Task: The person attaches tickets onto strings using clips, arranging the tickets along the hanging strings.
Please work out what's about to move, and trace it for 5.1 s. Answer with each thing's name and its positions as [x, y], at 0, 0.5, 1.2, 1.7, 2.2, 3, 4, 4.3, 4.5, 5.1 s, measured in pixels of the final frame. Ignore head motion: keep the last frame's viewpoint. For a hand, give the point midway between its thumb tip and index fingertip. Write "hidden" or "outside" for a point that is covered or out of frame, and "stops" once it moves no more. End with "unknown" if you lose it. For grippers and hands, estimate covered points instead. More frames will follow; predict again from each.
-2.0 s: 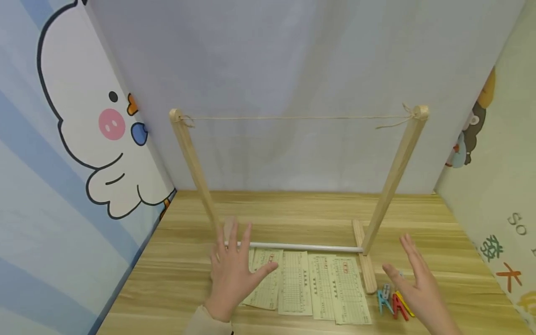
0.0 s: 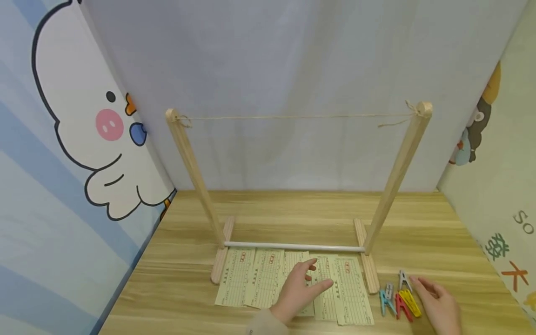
pale yellow paper ticket: [353, 291] [353, 291] [353, 291] [353, 291] [353, 291] [352, 287] [353, 284] [352, 283] [352, 277] [354, 259]
gray plastic clip: [404, 280] [404, 280] [402, 278] [402, 277] [404, 279] [406, 279] [413, 264] [414, 256] [417, 251] [412, 233]
left hand: [318, 264] [325, 261] [326, 254] [327, 255] [325, 256] [326, 258] [328, 253] [332, 253] [334, 249] [338, 234]
right hand: [404, 270] [396, 273] [389, 278] [393, 276] [395, 276] [397, 277] [403, 254] [405, 247] [401, 240] [396, 222]

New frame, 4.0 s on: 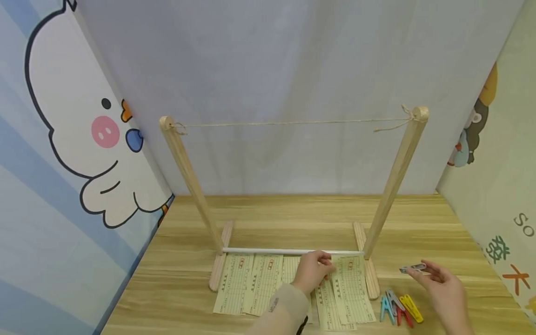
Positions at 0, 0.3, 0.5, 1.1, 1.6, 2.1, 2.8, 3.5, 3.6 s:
pale yellow paper ticket: [353, 289] [352, 289] [352, 282] [353, 265] [350, 241] [356, 221] [366, 189] [372, 172] hidden
gray plastic clip: [413, 269] [414, 261] [417, 256] [411, 238] [406, 223] [399, 199] [400, 159] [402, 121] hidden
left hand: [327, 257] [332, 257] [334, 254] [337, 238] [337, 224] [339, 202] [341, 169] [346, 150] unknown
right hand: [403, 258] [405, 251] [401, 243] [396, 226] [390, 212] [388, 192] [399, 162] [386, 120] unknown

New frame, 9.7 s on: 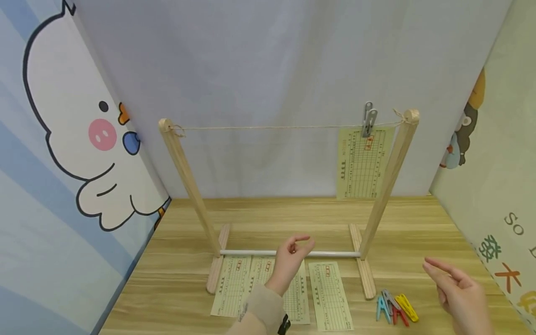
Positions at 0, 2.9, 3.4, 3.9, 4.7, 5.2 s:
yellow plastic clip: [407, 307] hidden hidden [414, 302] [413, 292] [408, 276]
left hand: [307, 235] [309, 263] [308, 266] [310, 270] [312, 263] [317, 257]

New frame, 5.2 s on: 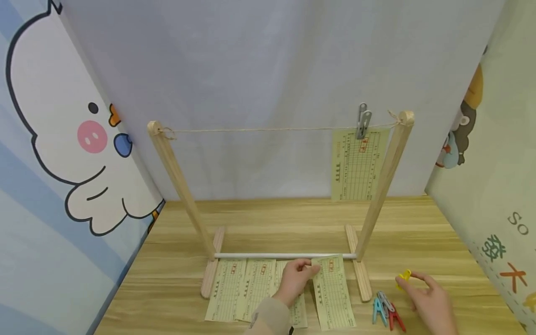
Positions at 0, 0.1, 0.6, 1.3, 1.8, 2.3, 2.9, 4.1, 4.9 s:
pale yellow paper ticket: [332, 291] [332, 290] [328, 278] [324, 262] [318, 250] [317, 234] [309, 212] [310, 181] [302, 176]
yellow plastic clip: [404, 278] [402, 275] [397, 260] [390, 246] [385, 240] [380, 225] [375, 210] [357, 161] [329, 125]
left hand: [313, 259] [313, 259] [313, 252] [308, 241] [301, 230] [299, 215] [291, 196] [291, 160] [287, 151]
right hand: [393, 268] [392, 264] [389, 248] [381, 236] [377, 229] [372, 214] [367, 203] [351, 156] [321, 120]

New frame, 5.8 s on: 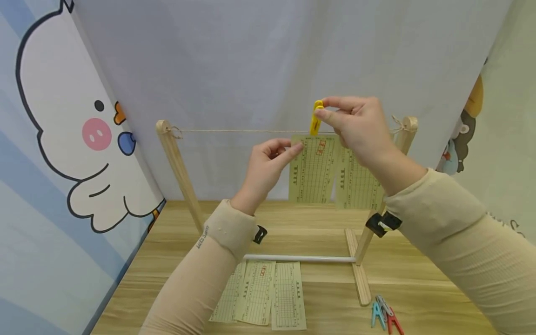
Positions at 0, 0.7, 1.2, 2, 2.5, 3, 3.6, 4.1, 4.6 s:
yellow plastic clip: [317, 118] [316, 130] stops
left hand: [295, 148] [297, 149] [296, 149] [294, 147] [289, 157] [283, 179] [274, 195] [275, 212] [280, 234]
right hand: [310, 111] [308, 122] [308, 123] [325, 122] [344, 143] [356, 164] [364, 198] [371, 227] [373, 259]

